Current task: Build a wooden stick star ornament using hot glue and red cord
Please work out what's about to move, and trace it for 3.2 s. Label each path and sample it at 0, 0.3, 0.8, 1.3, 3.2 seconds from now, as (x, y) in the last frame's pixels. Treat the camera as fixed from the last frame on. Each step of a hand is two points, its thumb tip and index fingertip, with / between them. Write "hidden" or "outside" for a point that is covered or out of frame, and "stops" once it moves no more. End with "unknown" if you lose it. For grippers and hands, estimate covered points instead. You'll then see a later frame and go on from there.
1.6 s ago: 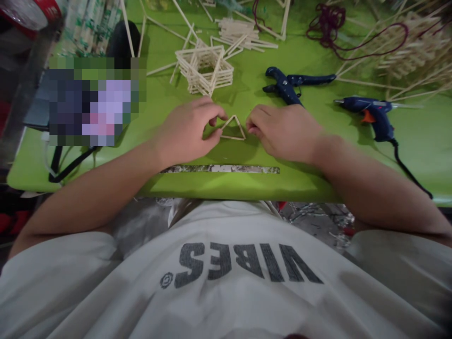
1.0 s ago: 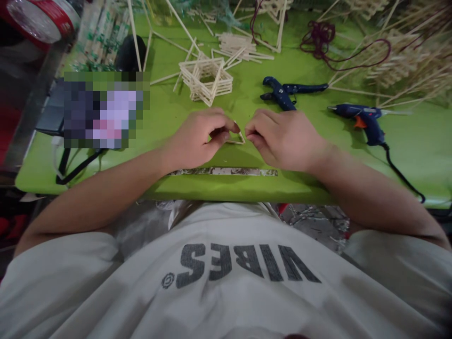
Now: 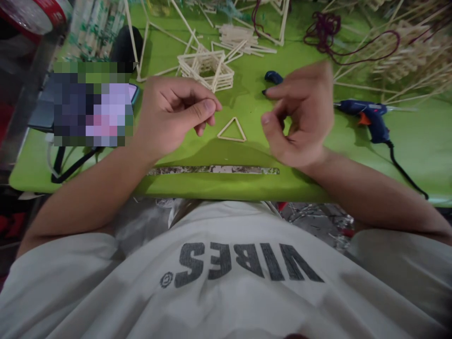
left hand: (221, 103)/(220, 109) (226, 106)/(235, 104) (211, 104)/(217, 95) (230, 109)/(228, 111) (221, 105)/(224, 104)
right hand: (265, 121)/(264, 93) (264, 118)/(266, 112) (369, 68)/(312, 96) (235, 133)/(242, 148) (296, 71)/(333, 69)

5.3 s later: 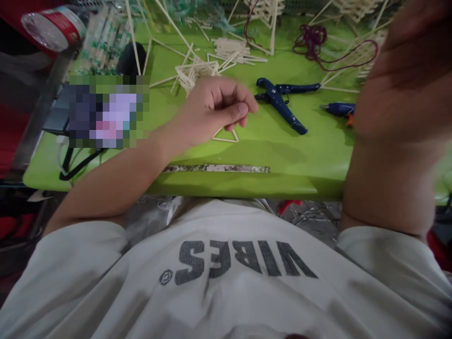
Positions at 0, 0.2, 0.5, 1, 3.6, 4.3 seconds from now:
left hand: (261, 117)/(257, 115) (268, 139)/(289, 79) (252, 113)/(249, 113) (279, 119)/(272, 139) (252, 84)/(232, 122) (250, 81)/(227, 116)

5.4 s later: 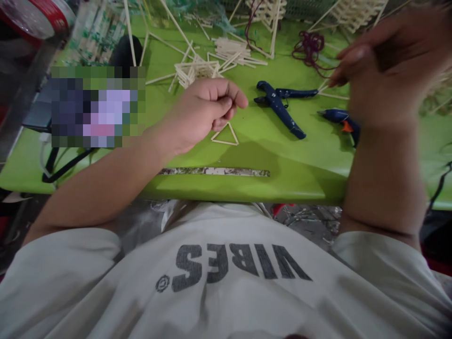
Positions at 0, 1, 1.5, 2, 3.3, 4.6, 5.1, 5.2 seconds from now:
small wooden stick triangle: (226, 136) (226, 136) (226, 136) (226, 136) (226, 136) (226, 136) (237, 133) (240, 134)
left hand: (238, 94)/(241, 109) (222, 47)/(264, 118) (228, 47)/(241, 93) (224, 36)/(229, 86) (221, 140)/(210, 139) (206, 146)/(206, 124) (210, 153)/(217, 127) (211, 154)/(217, 128)

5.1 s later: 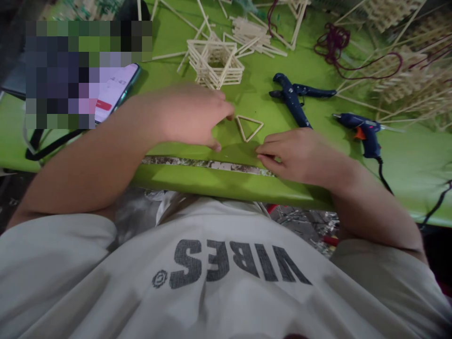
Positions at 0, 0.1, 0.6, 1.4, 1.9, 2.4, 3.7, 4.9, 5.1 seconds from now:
small wooden stick triangle: (249, 127) (251, 128) (255, 132) (256, 132) (258, 132) (262, 132) stops
left hand: (217, 146)/(226, 119) (217, 147)/(226, 120) (230, 153)/(235, 133) (235, 153)/(244, 135) (236, 153)/(244, 136) (239, 152)/(244, 136) (241, 135)/(244, 140) (237, 139)/(239, 146) (232, 140)/(235, 148)
right hand: (260, 156)/(260, 164) (260, 157)/(261, 165) (264, 158)/(268, 166) (268, 147)/(264, 152) (264, 142)/(256, 146) (268, 141)/(264, 147) (269, 144)/(261, 144) (279, 143)/(274, 142) (278, 140)/(274, 145)

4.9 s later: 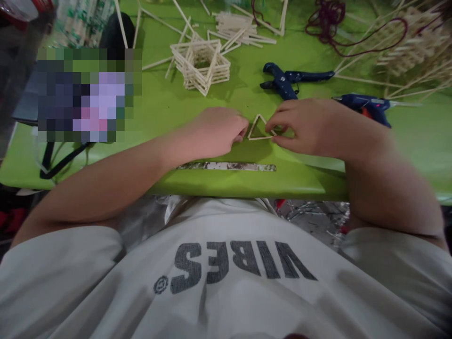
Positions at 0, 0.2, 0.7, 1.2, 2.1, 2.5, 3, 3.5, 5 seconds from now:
small wooden stick triangle: (261, 129) (260, 129) (250, 130) (249, 129) (248, 128) (247, 128) (247, 128) (247, 127) (255, 124)
left hand: (232, 137)/(235, 143) (226, 139)/(231, 147) (232, 127)/(236, 131) (235, 133)/(236, 134) (232, 135)/(231, 133) (232, 137)/(228, 130) (229, 137)/(227, 128) (229, 136)/(224, 127) (218, 140)/(220, 151)
right hand: (275, 136)/(271, 135) (274, 133)/(272, 138) (268, 133)/(264, 135) (265, 133)/(259, 132) (263, 134)/(258, 134) (259, 136)/(257, 137) (252, 137)/(243, 133) (245, 137)/(238, 136) (255, 139)/(250, 140)

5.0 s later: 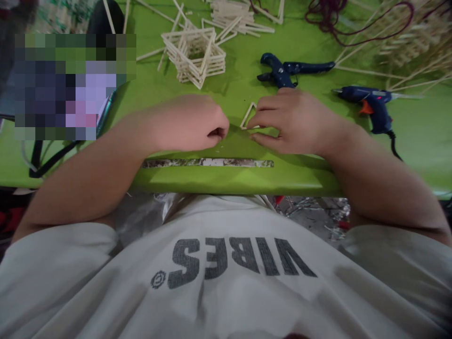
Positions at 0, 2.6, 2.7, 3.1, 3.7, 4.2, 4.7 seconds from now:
right hand: (252, 134)/(247, 135) (253, 135)/(251, 134) (254, 139)/(250, 138) (252, 144)/(252, 151) (256, 130)/(255, 133) (266, 117)/(264, 120) (263, 131)/(257, 132)

